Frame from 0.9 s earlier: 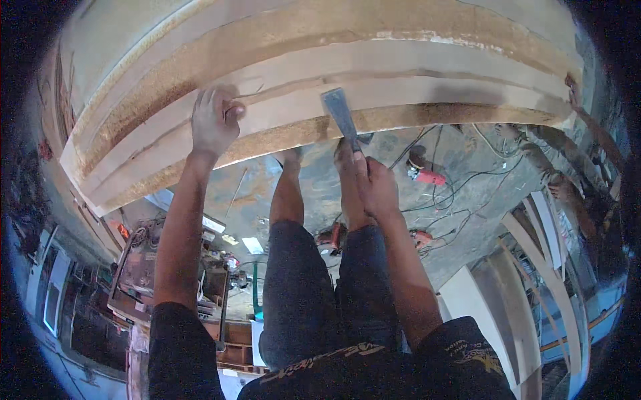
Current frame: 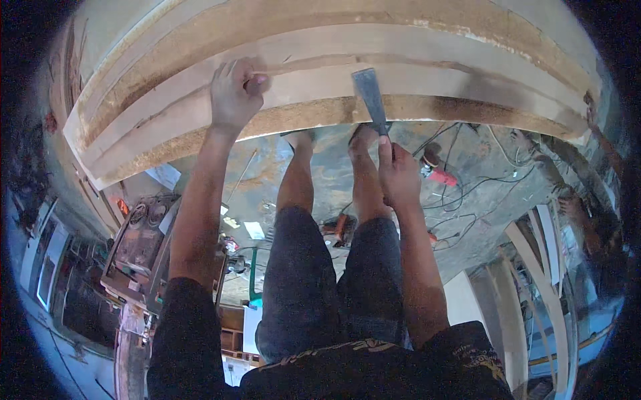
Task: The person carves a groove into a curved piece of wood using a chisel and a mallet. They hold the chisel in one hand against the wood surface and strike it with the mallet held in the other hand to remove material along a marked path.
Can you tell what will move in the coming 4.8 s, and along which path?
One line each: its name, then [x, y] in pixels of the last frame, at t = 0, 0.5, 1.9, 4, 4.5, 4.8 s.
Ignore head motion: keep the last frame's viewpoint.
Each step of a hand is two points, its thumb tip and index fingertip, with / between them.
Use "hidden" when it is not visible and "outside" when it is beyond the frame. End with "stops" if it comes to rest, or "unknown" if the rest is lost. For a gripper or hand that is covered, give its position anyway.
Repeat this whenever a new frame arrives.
flat metal scraper chisel: [381, 124] [358, 17] [369, 13] [357, 283] [351, 261] [359, 274]
left hand: [260, 71]/[254, 64] [267, 70]/[260, 64] [232, 163]/[209, 131] [216, 235]/[216, 227] [172, 237]/[171, 230] [183, 228]/[181, 220]
right hand: [382, 136]/[387, 152] [356, 15]/[375, 18] [357, 23]/[377, 23] [341, 281]/[341, 281] [335, 266]/[339, 259] [343, 268]/[339, 268]

